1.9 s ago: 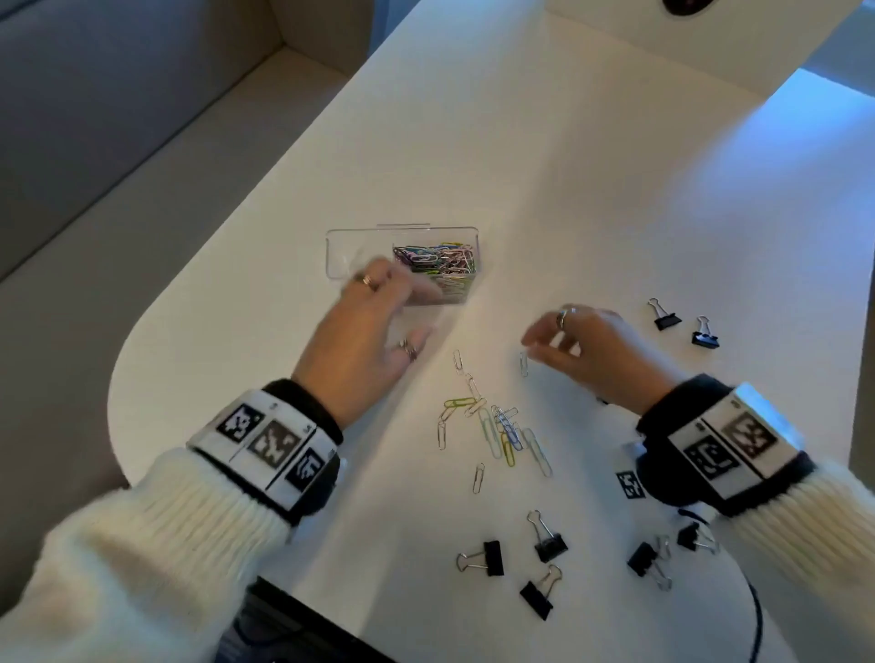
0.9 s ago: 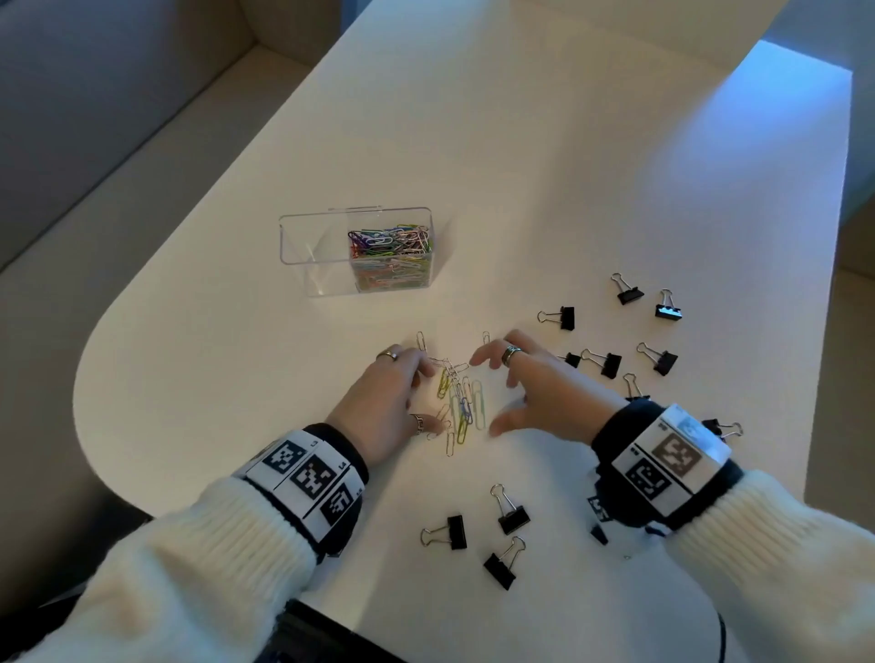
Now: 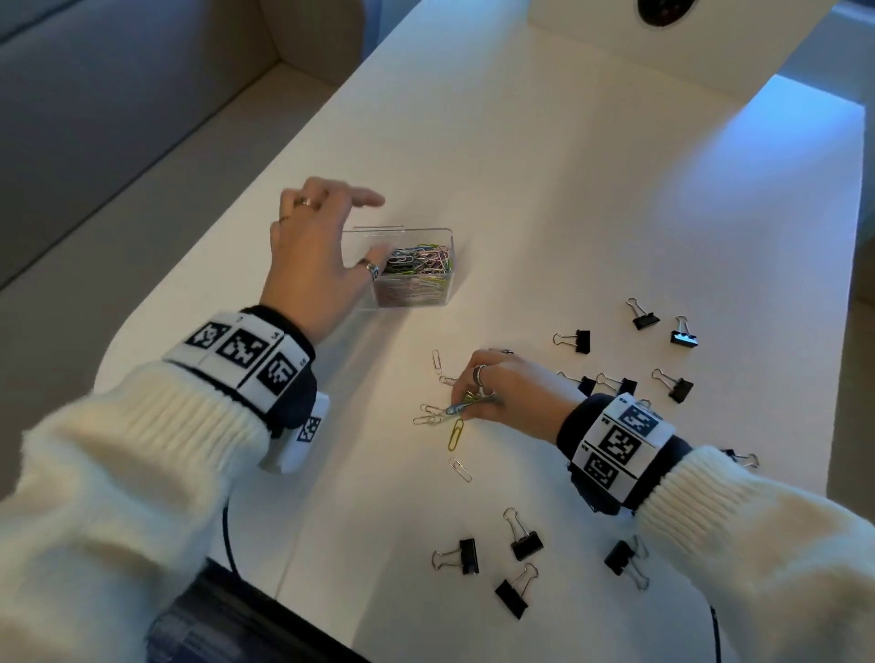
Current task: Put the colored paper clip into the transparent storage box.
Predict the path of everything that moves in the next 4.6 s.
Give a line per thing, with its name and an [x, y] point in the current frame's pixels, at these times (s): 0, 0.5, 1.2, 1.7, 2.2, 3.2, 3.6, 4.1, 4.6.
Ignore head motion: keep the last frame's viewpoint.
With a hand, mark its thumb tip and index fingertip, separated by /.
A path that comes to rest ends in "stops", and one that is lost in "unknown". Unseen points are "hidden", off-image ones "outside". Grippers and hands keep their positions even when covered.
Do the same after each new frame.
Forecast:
transparent storage box: [383, 267] [386, 279] [388, 291] [392, 290] [391, 283] [384, 284] stops
bunch of colored paper clips: [472, 402] [470, 393] [418, 273] hidden hidden hidden hidden hidden hidden
left hand: [392, 245]/[382, 197] [387, 305]/[393, 239] [378, 311]/[392, 244] [387, 307]/[393, 243] [398, 305]/[394, 233] [422, 402]/[435, 395] [422, 342]/[429, 337] [407, 269]/[408, 272] [425, 375]/[420, 362]
right hand: [457, 409]/[448, 402] [463, 397]/[453, 394] [416, 271]/[409, 264] [473, 300]/[471, 300] [484, 407]/[480, 376] [463, 429]/[473, 421] [464, 417]/[476, 411] [422, 263]/[430, 268] [443, 409]/[427, 362]

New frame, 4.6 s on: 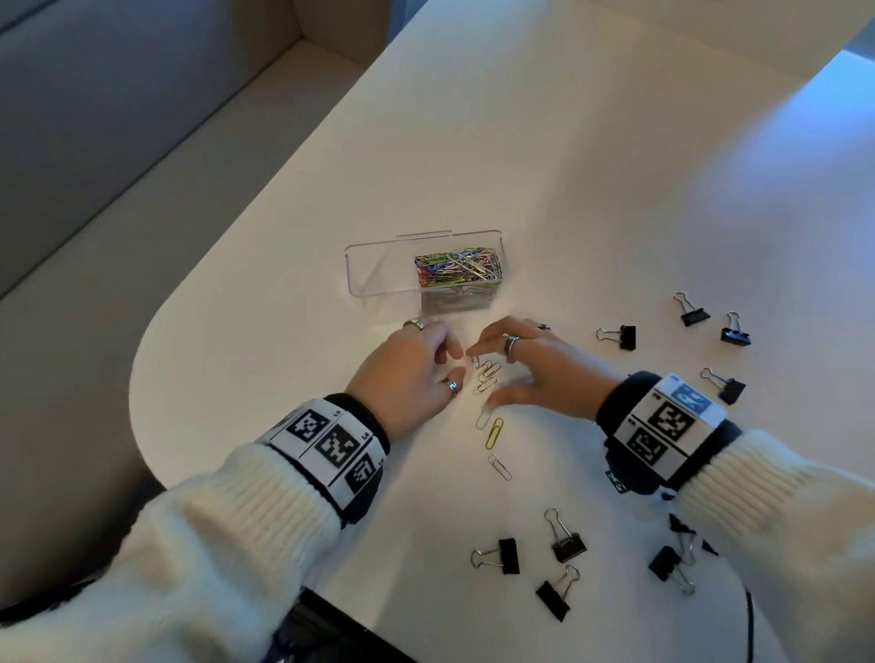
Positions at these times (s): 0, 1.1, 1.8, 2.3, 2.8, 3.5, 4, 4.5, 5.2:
large yellow paper clip: [494, 433] [486, 401] [471, 253] hidden hidden hidden hidden hidden hidden
large pale green paper clip: [485, 414] [487, 404] [472, 250] hidden hidden hidden hidden hidden hidden
bunch of small pale paper clips: [487, 376] [484, 400] [471, 256] hidden hidden hidden hidden hidden hidden
small pale paper clip: [500, 468] [500, 468] [500, 468] [500, 468] [500, 459] [483, 373] [444, 241] hidden hidden
small pale paper clip: hidden [488, 390] [488, 390] [488, 390] [501, 394] [489, 373] [445, 242] hidden hidden
left hand: [466, 368]/[460, 355] [484, 405]/[476, 400] [455, 258]/[461, 249] [478, 366]/[480, 345] [501, 459]/[513, 453] [481, 350]/[512, 351] [426, 247]/[463, 232] [420, 255]/[435, 226] [399, 296]/[372, 216]
right hand: [483, 404]/[466, 355] [490, 399]/[490, 391] [488, 244]/[486, 241] [486, 289]/[483, 285] [495, 394]/[500, 393] [495, 365]/[498, 362] [491, 270]/[494, 254] [467, 290]/[470, 247] [454, 295]/[444, 267]

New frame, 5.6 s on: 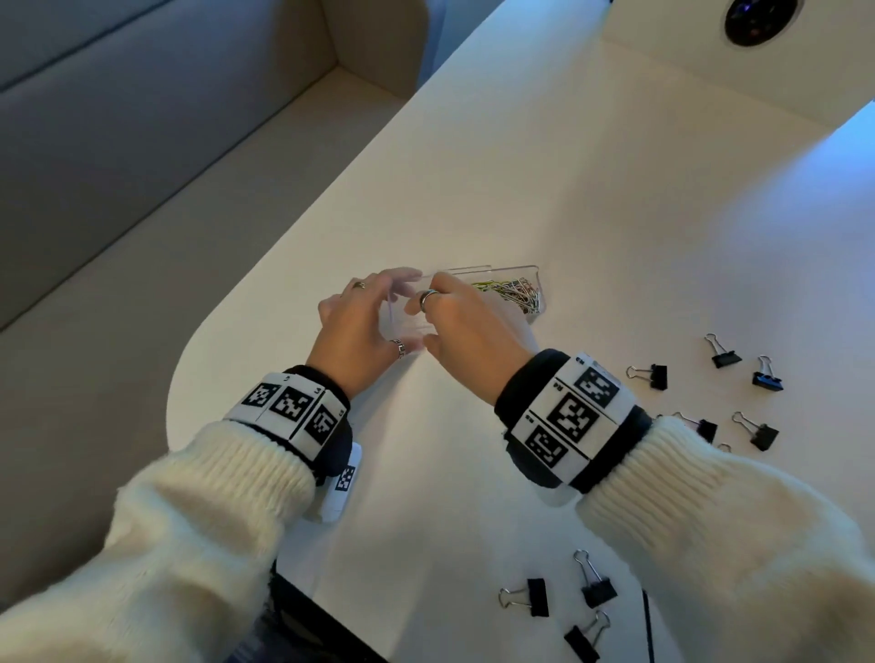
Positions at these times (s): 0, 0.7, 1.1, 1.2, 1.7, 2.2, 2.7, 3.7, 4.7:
right hand: [427, 324]/[406, 299] [444, 340]/[424, 333] unknown

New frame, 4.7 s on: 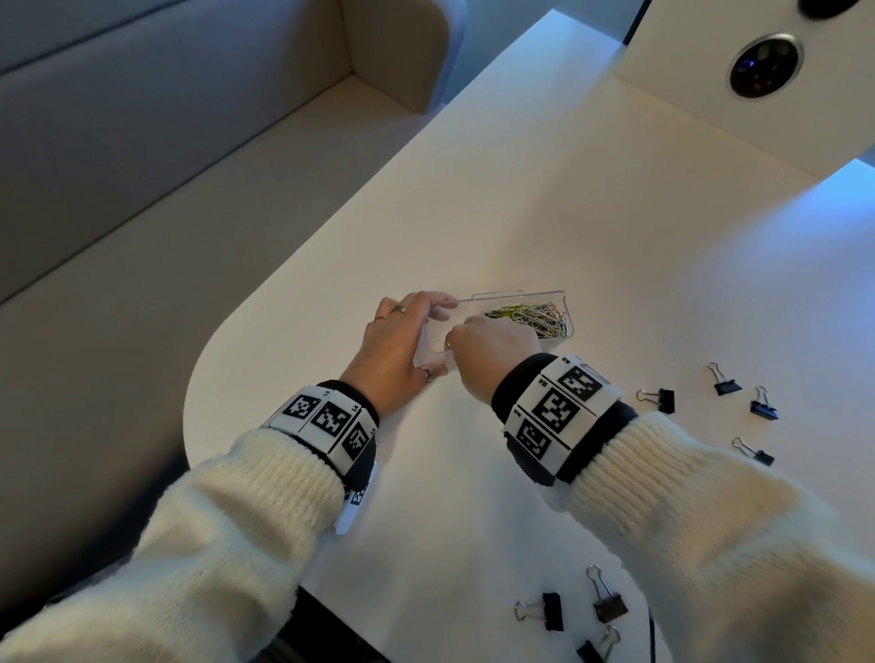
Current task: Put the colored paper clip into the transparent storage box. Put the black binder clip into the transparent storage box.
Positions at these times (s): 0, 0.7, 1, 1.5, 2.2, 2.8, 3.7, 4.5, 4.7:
black binder clip: [551, 611] [551, 611] [551, 611] [551, 611] [569, 567] [611, 551] [614, 563] [620, 567] [594, 548]
black binder clip: hidden [702, 632] [702, 632] [702, 632] [702, 632] [703, 616] [607, 549] [611, 555] [586, 535]
black binder clip: hidden hidden hidden [769, 612] hidden hidden [728, 597] [693, 582] [624, 537]
left hand: [455, 359]/[454, 301] [442, 365]/[454, 301] [442, 361]/[456, 300] [569, 395]/[557, 337] [594, 593]/[601, 559] [622, 501]/[659, 531] [628, 524]/[663, 556] [628, 511]/[663, 543] [603, 505]/[639, 534]
right hand: [467, 345]/[449, 336] [514, 329]/[507, 331] [523, 324]/[520, 323] [673, 443]/[658, 426] outside/[688, 602] outside/[707, 640] [731, 597]/[676, 560] [679, 594]/[663, 563] [680, 552]/[676, 530]

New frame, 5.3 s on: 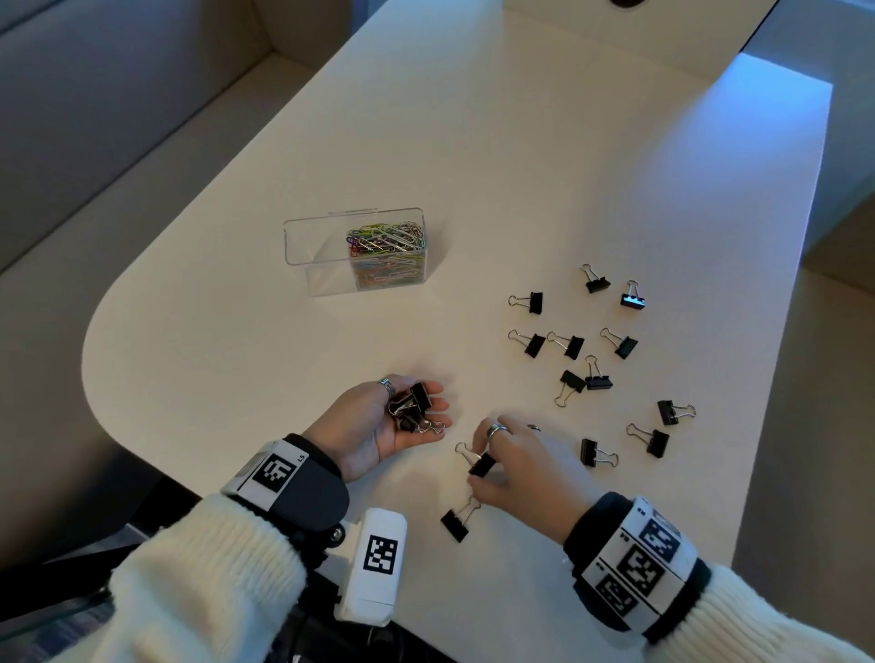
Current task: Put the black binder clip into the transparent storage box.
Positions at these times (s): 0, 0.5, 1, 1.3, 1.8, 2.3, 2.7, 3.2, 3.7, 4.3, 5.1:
black binder clip: [481, 465] [435, 407] [409, 390] [410, 395] hidden hidden hidden hidden hidden hidden hidden
black binder clip: [455, 525] [455, 525] [455, 525] [468, 450] [460, 401] [446, 386] hidden hidden hidden hidden hidden
black binder clip: [589, 452] [589, 452] [589, 452] [589, 452] [589, 450] [588, 448] [423, 349] [291, 265] [274, 238] [285, 225] hidden
left hand: [415, 380]/[443, 391] [429, 371]/[464, 392] [407, 362]/[440, 369] [412, 370]/[444, 377] [460, 374]/[487, 386] [446, 355]/[476, 365] [418, 338]/[448, 341] [305, 241]/[329, 240] [289, 220]/[303, 224] [284, 215]/[315, 218] [245, 209]/[266, 199]
right hand: [462, 465]/[469, 437] [434, 418]/[442, 397] [458, 547]/[430, 497] [454, 466]/[461, 439] [550, 435]/[565, 408] [562, 450]/[566, 433] [409, 370]/[420, 339] [363, 250]/[371, 196] [359, 262]/[344, 201] [361, 261]/[343, 203] [385, 266]/[371, 214]

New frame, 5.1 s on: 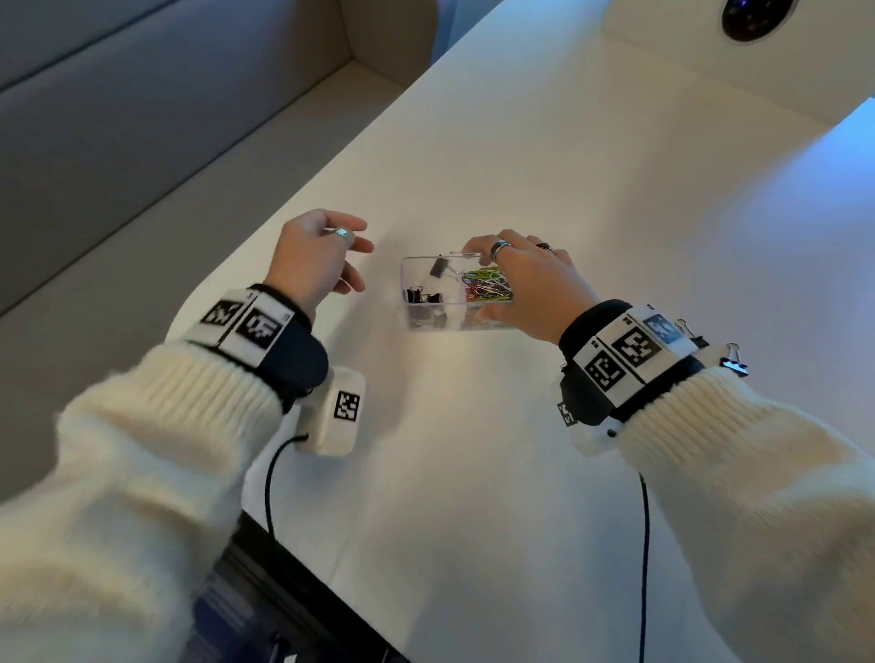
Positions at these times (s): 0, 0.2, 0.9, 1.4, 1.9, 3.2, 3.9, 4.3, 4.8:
transparent storage box: [462, 291] [490, 300] [499, 307] [513, 305] [517, 305] [517, 305] [517, 305] [506, 305] [527, 308]
black binder clip: [734, 365] [734, 365] [734, 365] [734, 365] [737, 369] [678, 396] [494, 313] [457, 298] hidden
black binder clip: hidden hidden hidden hidden [641, 409] [628, 403] [493, 321] [454, 304] hidden
left hand: [342, 235]/[365, 227] [412, 259]/[429, 239] [424, 243]/[417, 214] [480, 304]/[484, 275] [631, 417]/[645, 381] [616, 369]/[662, 385] [495, 295]/[528, 289] [454, 269]/[481, 278] [459, 260]/[478, 248]
right hand: [475, 305]/[465, 249] [504, 316]/[493, 265] [522, 324]/[505, 265] [532, 308]/[542, 243] [718, 380]/[718, 357] [680, 409]/[694, 391] [576, 300]/[578, 255] [514, 321]/[519, 251] [564, 277]/[578, 227]

